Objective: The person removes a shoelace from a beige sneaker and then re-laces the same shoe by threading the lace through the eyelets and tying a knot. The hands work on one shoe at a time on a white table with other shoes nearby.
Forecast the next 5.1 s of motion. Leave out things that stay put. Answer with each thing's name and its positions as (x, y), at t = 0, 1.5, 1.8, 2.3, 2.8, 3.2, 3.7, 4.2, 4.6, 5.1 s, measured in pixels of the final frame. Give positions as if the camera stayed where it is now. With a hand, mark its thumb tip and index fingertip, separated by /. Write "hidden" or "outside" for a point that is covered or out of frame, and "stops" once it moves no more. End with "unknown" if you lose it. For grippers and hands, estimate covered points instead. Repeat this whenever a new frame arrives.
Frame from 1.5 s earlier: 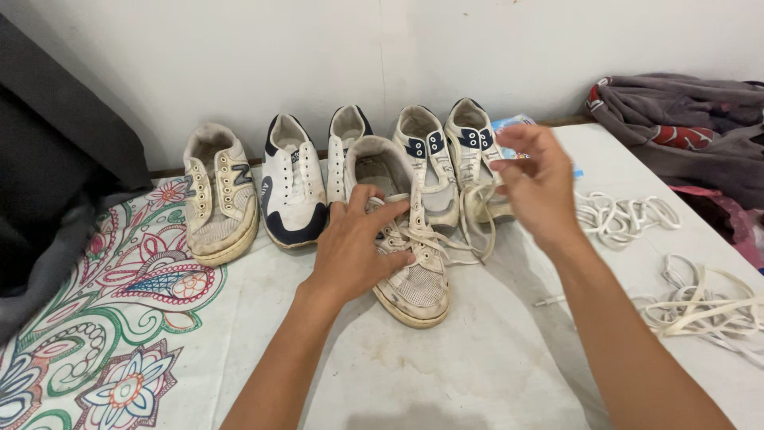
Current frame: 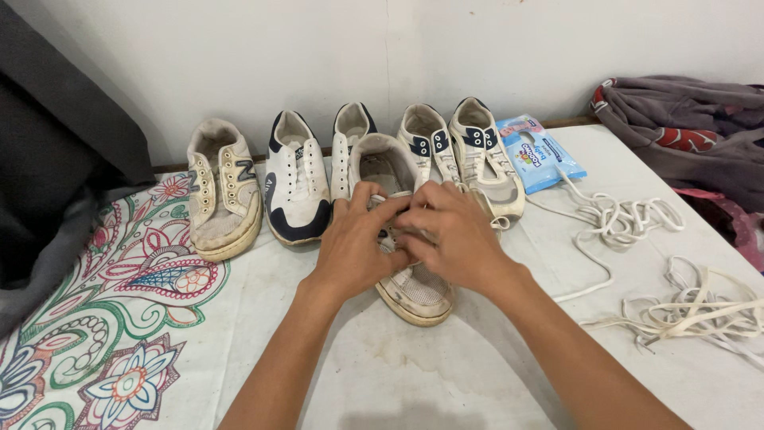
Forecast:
cream flat shoelace: (483, 209) (475, 206) (403, 232) (401, 240) (394, 230) (426, 228) (415, 241) (349, 262) (380, 276) (420, 238)
left hand: (410, 261)/(411, 203) (406, 264)/(403, 192) (413, 267)/(406, 191) (410, 267)/(406, 190) (414, 269)/(407, 190) (418, 266)/(409, 190) (396, 251)/(408, 190) (408, 270)/(406, 193) (413, 265)/(406, 191) (406, 267)/(404, 197)
right hand: (405, 242)/(402, 229) (406, 243)/(411, 237) (405, 241)/(411, 231) (408, 250)/(413, 247) (398, 236)/(413, 243) (456, 181)/(456, 196) (337, 346)/(344, 343) (313, 344)/(268, 294) (299, 397)/(220, 355) (412, 196)/(390, 173)

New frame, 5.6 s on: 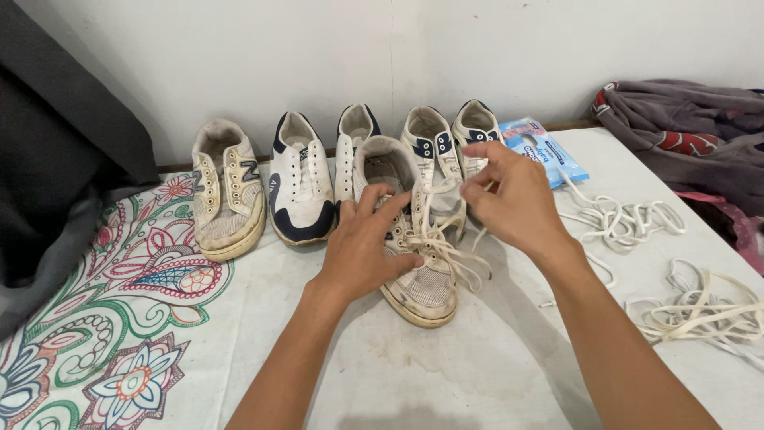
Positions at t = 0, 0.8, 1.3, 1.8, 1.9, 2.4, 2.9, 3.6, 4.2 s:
cream flat shoelace: (450, 236) (437, 239) (426, 232) (407, 242) (407, 243) (407, 246) (412, 245) (424, 251) (484, 217)
left hand: (419, 269)/(409, 197) (417, 267)/(397, 218) (416, 270)/(392, 222) (416, 268)/(393, 220) (418, 269)/(393, 221) (420, 267)/(398, 217) stops
right hand: (466, 189)/(466, 154) (456, 206)/(455, 199) (439, 200)/(442, 189) (427, 255)/(417, 245) (427, 253)/(422, 249) (431, 255)/(423, 252) (434, 259)/(433, 258) (422, 274)/(468, 260) (599, 145)/(607, 180)

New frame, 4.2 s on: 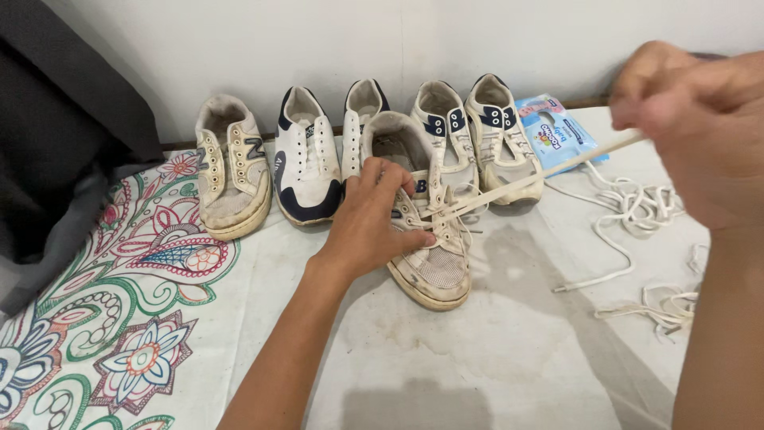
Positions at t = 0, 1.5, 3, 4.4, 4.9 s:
cream flat shoelace: (501, 191) (418, 231) (426, 229) (416, 195) (417, 226)
left hand: (427, 246)/(408, 191) (425, 248)/(408, 191) (423, 252)/(425, 213) (401, 172)/(401, 192) (398, 247)/(416, 203)
right hand: (635, 109)/(638, 149) (434, 237)/(434, 237) (424, 219)/(441, 212) (409, 252)/(410, 219) (426, 222)/(426, 214)

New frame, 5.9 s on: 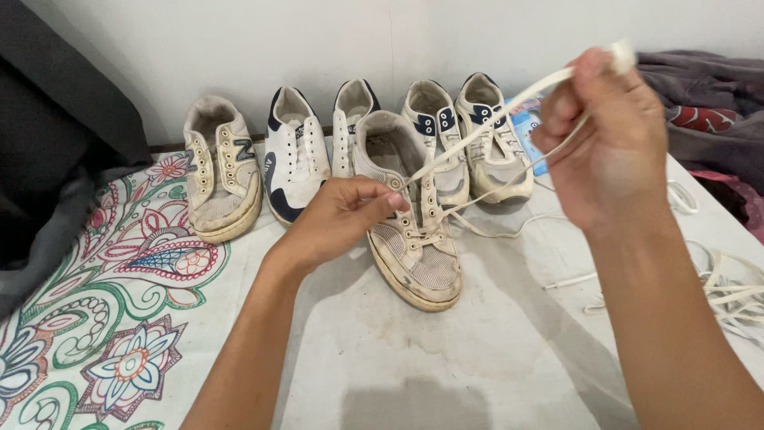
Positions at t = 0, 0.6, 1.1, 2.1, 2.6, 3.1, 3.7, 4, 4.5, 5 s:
cream flat shoelace: (477, 137) (480, 223) (461, 211) (432, 234) (433, 233) (430, 220) (419, 231) (419, 231) (423, 232) (440, 228)
left hand: (399, 202)/(407, 211) (405, 212)/(404, 207) (406, 216)/(405, 208) (420, 266)/(423, 203) (389, 215)/(405, 168) (380, 193)/(388, 186) (383, 199)/(392, 188) (433, 265)/(412, 207) (430, 270)/(409, 215) (426, 268)/(415, 206)
right hand: (593, 54)/(579, 96) (504, 152)/(514, 154) (461, 205)/(457, 164) (438, 228)/(431, 222) (436, 220)/(436, 215) (444, 212)/(442, 206) (433, 232)/(423, 227) (427, 230)/(430, 226) (441, 235)/(425, 228) (437, 247)/(471, 230)

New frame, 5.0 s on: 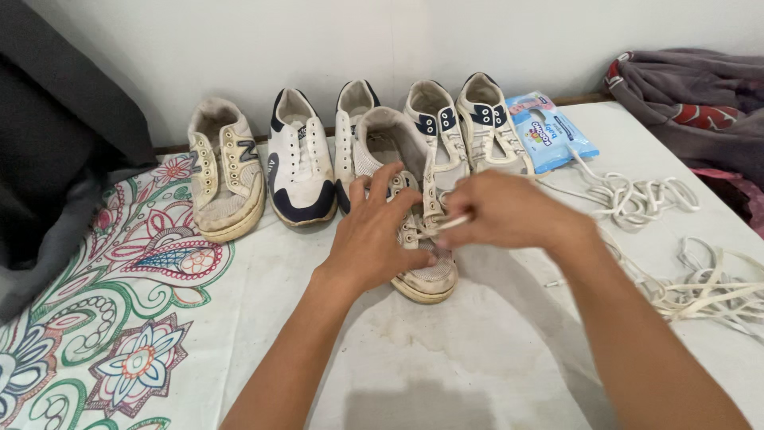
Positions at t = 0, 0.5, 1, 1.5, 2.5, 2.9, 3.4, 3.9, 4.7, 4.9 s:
cream flat shoelace: (442, 227) (486, 193) (535, 194) (488, 251) (547, 240) (458, 230) (519, 178) (474, 239) (462, 248) (508, 232)
right hand: (438, 246)/(473, 229) (572, 104)/(582, 137) (695, 60)/(709, 80) (465, 218)/(460, 210) (406, 245)/(431, 243) (467, 196)/(495, 199) outside/(704, 79) (474, 149)/(491, 130) (428, 197)/(429, 213) (501, 119)/(498, 139)

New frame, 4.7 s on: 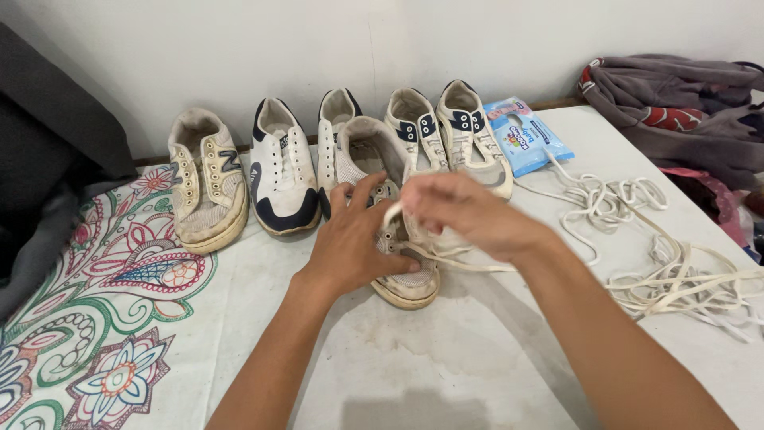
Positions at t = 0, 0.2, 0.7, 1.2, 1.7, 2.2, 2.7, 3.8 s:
cream flat shoelace: (442, 251) (486, 233) (447, 254) (426, 254) (445, 261) (438, 261) (418, 228) (518, 146)
left hand: (413, 275)/(403, 201) (414, 271)/(405, 218) (393, 246)/(380, 242) (387, 251)/(376, 242) (385, 242)/(376, 239) (388, 241)/(383, 234) (386, 249)/(383, 240) (395, 275)/(387, 239)
right hand: (406, 202)/(408, 217) (474, 124)/(472, 143) (423, 225)/(421, 221) (417, 241)/(413, 237) (427, 212)/(421, 201) (410, 242)/(411, 232) (427, 211)/(423, 202) (752, 18)/(701, 44)

